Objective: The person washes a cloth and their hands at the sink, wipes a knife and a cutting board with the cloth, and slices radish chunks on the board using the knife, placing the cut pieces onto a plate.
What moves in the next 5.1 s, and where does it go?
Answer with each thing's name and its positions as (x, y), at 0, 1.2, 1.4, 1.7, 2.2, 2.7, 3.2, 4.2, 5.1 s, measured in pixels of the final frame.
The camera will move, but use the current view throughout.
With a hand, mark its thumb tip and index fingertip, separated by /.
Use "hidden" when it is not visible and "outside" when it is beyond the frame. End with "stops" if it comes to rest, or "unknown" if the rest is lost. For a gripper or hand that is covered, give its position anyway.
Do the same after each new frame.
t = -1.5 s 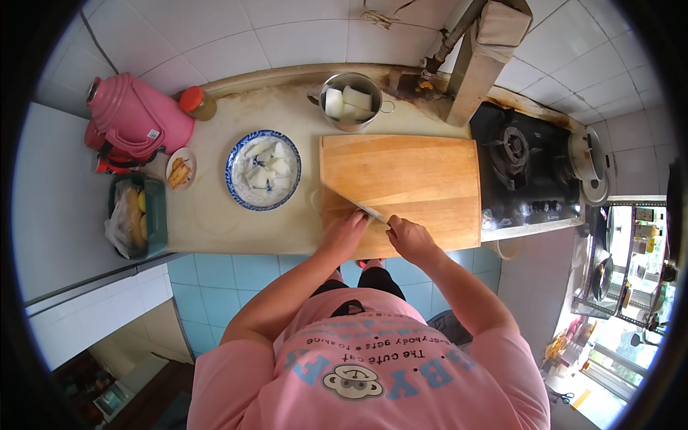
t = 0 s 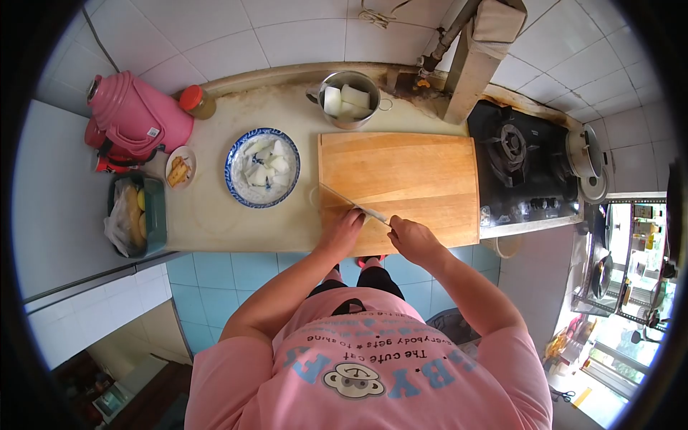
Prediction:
steel cleaver: (356, 205) (245, 188) (249, 184) (247, 192) (256, 188) (253, 191) (254, 192) (376, 213) (357, 209)
short white radish chunk: (361, 216) hidden hidden hidden (332, 225) (332, 225) (332, 225) (358, 215) (358, 215)
bunch of thin radish slices: (373, 213) (255, 183) (254, 179) (256, 170) (264, 159) (264, 165) (264, 165) (264, 165) hidden
left hand: (357, 227)/(362, 216) (243, 192)/(248, 187) (245, 191)/(248, 184) (249, 177)/(253, 169) (256, 182)/(263, 168) (254, 169)/(247, 144) (259, 166)/(252, 138) (354, 236)/(360, 227) (356, 230)/(362, 219)
right hand: (390, 234)/(399, 230) (277, 193)/(275, 185) (274, 190)/(271, 183) (276, 195)/(271, 184) (297, 191)/(291, 185) (298, 198)/(291, 188) (296, 200)/(288, 189) (409, 250)/(413, 237) (393, 243)/(395, 235)

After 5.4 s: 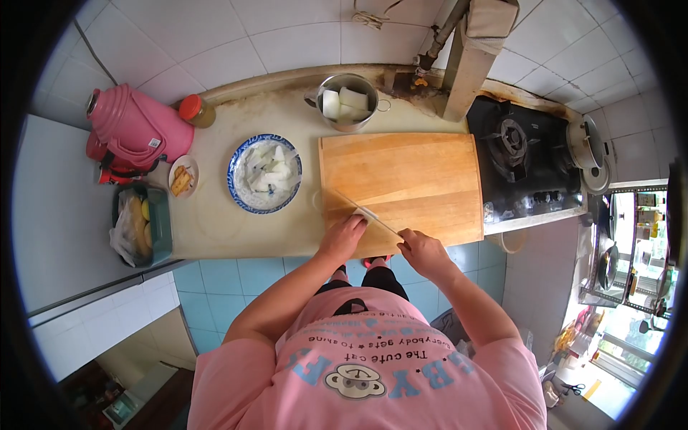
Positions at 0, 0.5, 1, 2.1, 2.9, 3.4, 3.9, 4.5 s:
steel cleaver: (363, 211) (355, 210) (360, 216) (353, 215) (352, 214) stops
right hand: (401, 245)/(404, 236) (392, 242)/(395, 235) (398, 248)/(401, 240) (385, 242)/(390, 236) (381, 240)/(388, 237) (387, 246)/(393, 242) (378, 240)/(384, 237) (378, 242)/(385, 238)

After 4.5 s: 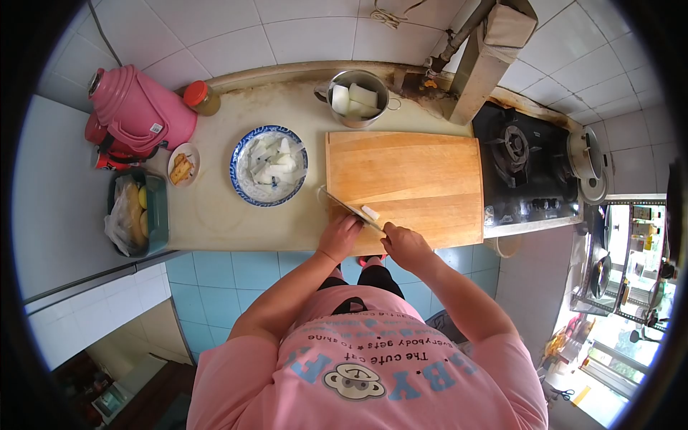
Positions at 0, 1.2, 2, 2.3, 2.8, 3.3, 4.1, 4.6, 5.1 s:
steel cleaver: (354, 211) (351, 212) (373, 205) (293, 199) (263, 196) (252, 207) (418, 207) (402, 237) (347, 214)
bunch of thin radish slices: (368, 220) (368, 222) (380, 206) (316, 201) (271, 185) (272, 165) (271, 177) hidden hidden
small white radish slice: (370, 212) (370, 212) (370, 212) (370, 212) (370, 212) (370, 212) (370, 212) (371, 212) (315, 186)
left hand: (358, 229)/(360, 225) (354, 228)/(356, 224) (302, 204)/(300, 196) (250, 184)/(244, 171) (268, 208)/(264, 164) (273, 186)/(264, 147) (338, 208)/(333, 200) (369, 218)/(365, 208) (316, 193)/(304, 180)
right hand: (383, 240)/(390, 236) (380, 240)/(389, 237) (390, 232)/(397, 222) (347, 214)/(349, 202) (298, 198)/(293, 189) (291, 199)/(285, 190) (428, 243)/(430, 250) (416, 267)/(418, 273) (369, 248)/(378, 251)

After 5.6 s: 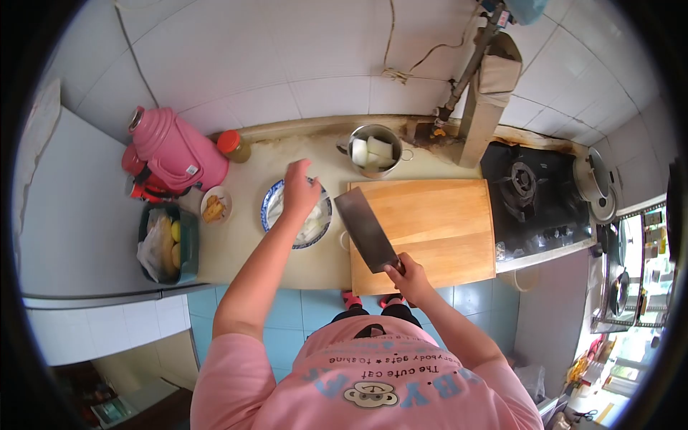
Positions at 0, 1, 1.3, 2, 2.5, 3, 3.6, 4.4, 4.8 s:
steel cleaver: (365, 229) (441, 243) (432, 239) (442, 249) (429, 247) (416, 249) (409, 251) (402, 237) (412, 244)
long white radish chunk: (359, 152) (370, 157) (367, 161) (388, 252) (391, 255) stops
left hand: (316, 179)/(309, 162) (366, 162)/(376, 150) (363, 163)/(370, 158) (380, 252)/(375, 243) (389, 261)/(384, 250) (389, 261)/(392, 247) stops
right hand: (385, 267)/(398, 270) (443, 287)/(445, 288) (437, 282)/(445, 288) (446, 286)/(449, 288) (440, 284)/(445, 280) (441, 284)/(446, 276) (437, 283)/(442, 276) (424, 272)/(430, 267) (437, 278)/(443, 273)

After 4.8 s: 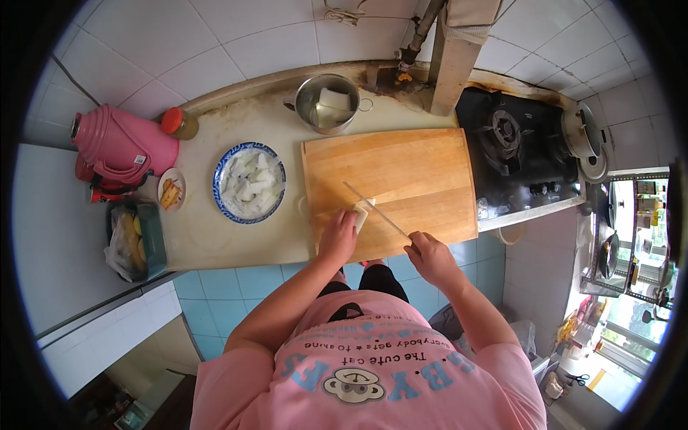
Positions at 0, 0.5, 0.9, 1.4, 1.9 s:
steel cleaver: (375, 210) (365, 215) (353, 201) (361, 214) (354, 204)
right hand: (408, 248)/(415, 242) (398, 247)/(405, 241) (388, 236)/(395, 230) (395, 246)/(402, 239) (390, 238)/(397, 232)

